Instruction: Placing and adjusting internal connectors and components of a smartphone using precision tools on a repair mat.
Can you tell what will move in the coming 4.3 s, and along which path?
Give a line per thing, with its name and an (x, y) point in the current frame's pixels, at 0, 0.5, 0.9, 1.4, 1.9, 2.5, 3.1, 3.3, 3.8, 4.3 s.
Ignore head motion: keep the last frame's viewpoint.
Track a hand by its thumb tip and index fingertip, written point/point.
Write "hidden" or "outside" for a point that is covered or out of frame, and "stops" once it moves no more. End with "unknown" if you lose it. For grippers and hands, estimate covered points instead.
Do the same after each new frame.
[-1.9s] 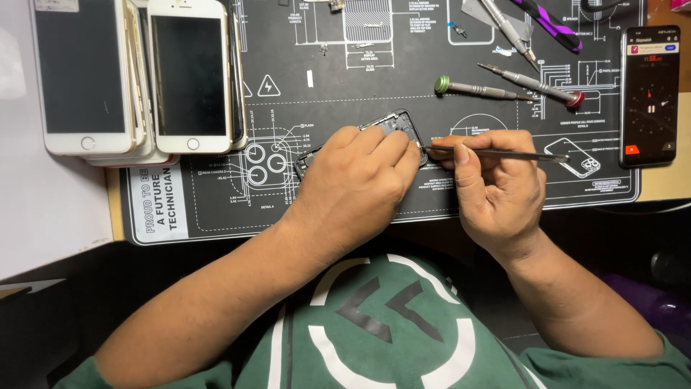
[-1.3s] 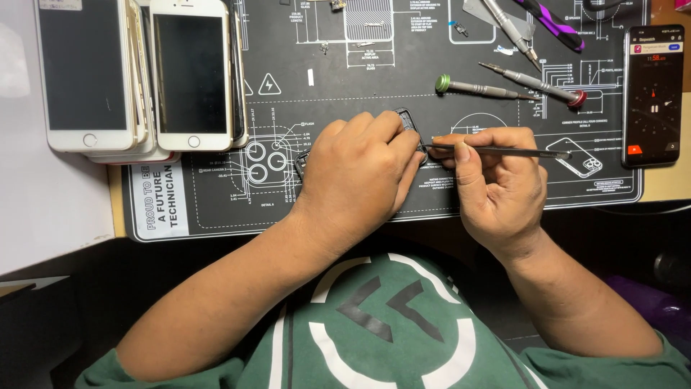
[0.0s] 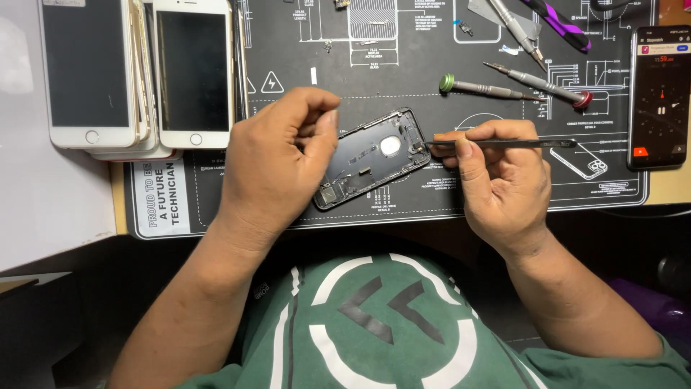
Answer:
thin black metal pry tool: (501, 144) (499, 144) (496, 144) (489, 145) (487, 147) (498, 146) stops
left hand: (329, 116)/(336, 110) (313, 110)/(323, 100) (316, 99)/(314, 100) (412, 159)/(407, 142) (407, 151)/(399, 150) stops
right hand: (464, 141)/(463, 138) (460, 143)/(464, 140) (458, 145)/(460, 138) (454, 148)/(454, 139) (453, 147)/(448, 138) (464, 143)/(469, 137) (462, 147)/(466, 140) (460, 149)/(460, 143) stops

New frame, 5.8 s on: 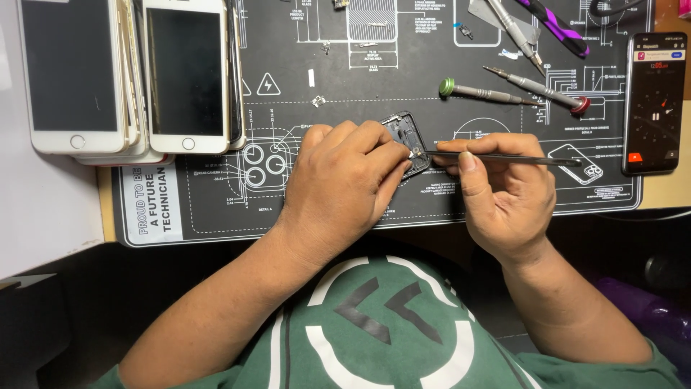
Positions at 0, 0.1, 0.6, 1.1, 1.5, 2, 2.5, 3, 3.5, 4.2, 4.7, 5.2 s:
left hand: (406, 159)/(400, 161) (405, 160)/(400, 160) (405, 157)/(399, 157) (404, 158)/(401, 156) (406, 158)/(404, 154) (408, 158)/(403, 154) (406, 157)/(410, 149) stops

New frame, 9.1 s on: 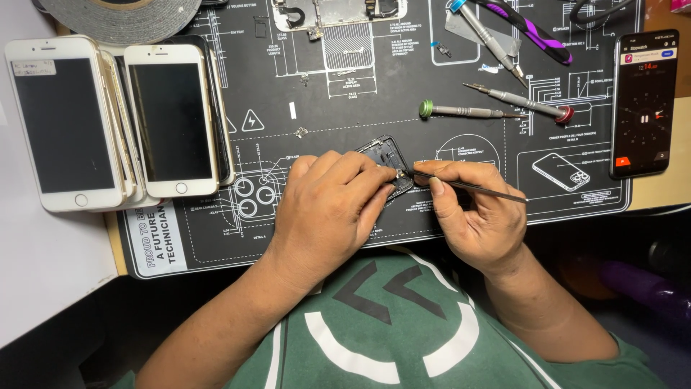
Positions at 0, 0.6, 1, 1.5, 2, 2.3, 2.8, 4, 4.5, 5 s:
thin black metal pry tool: (469, 186) (471, 186) (470, 189) (474, 186) (460, 200) (482, 194) (472, 186) (475, 182) (475, 177) (434, 230)
left hand: (389, 184)/(391, 178) (389, 184)/(388, 178) (387, 183)/(391, 168) (388, 184)/(395, 173) (388, 182)/(400, 164) (384, 188)/(393, 179) (389, 184)/(392, 179) stops
right hand: (437, 181)/(435, 172) (438, 181)/(437, 172) (437, 185)/(437, 176) (442, 182)/(447, 173) (425, 198)/(427, 186) (446, 189)/(449, 182) (440, 181)/(446, 168) (438, 177)/(444, 170) (437, 174)/(446, 169) (415, 215)/(424, 208)

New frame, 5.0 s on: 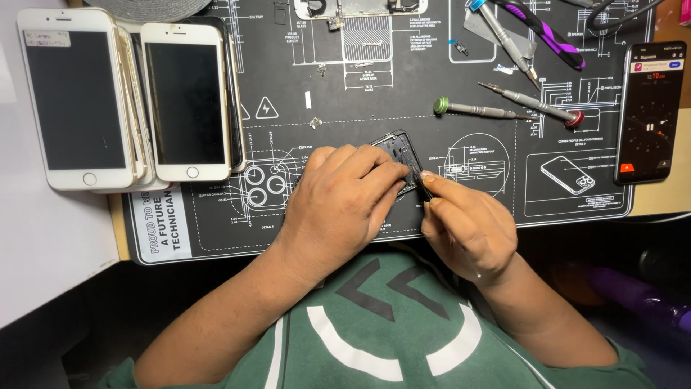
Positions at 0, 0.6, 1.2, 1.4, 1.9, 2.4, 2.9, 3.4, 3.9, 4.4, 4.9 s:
thin black metal pry tool: (446, 226) (440, 228) (473, 208) (470, 208) (470, 208) (465, 208) (474, 206) (471, 205) (470, 205) (472, 206) (468, 212)
left hand: (398, 180)/(400, 176) (398, 180)/(402, 174) (398, 179)/(400, 175) (398, 180)/(400, 176) (398, 181)/(402, 175) (398, 180)/(399, 176) (398, 180)/(400, 176) (397, 180)/(400, 176) (397, 180)/(402, 176) (397, 181)/(407, 158) (399, 181)/(399, 175)
right hand: (428, 211)/(437, 203) (424, 205)/(429, 202) (444, 195)/(455, 187) (440, 195)/(449, 187) (438, 195)/(449, 187) (435, 194)/(441, 186) (442, 192)/(452, 184) (441, 193)/(447, 185) (441, 192)/(447, 186) (442, 191)/(449, 185) (437, 199)/(444, 191)

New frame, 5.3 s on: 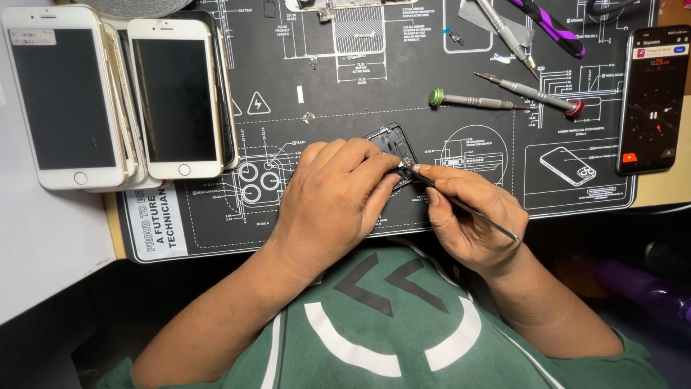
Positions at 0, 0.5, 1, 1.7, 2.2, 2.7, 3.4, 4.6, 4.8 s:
thin black metal pry tool: (463, 205) (477, 197) (472, 199) (469, 197) (470, 195) (470, 196) (471, 202) (469, 196) (468, 195)
right hand: (432, 192)/(439, 184) (446, 185)/(458, 176) (440, 185)/(449, 179) (439, 183)/(444, 178) (442, 185)/(447, 175) (440, 183)/(447, 178) (436, 190)/(444, 183) (438, 185)/(443, 178) (437, 184)/(443, 177)

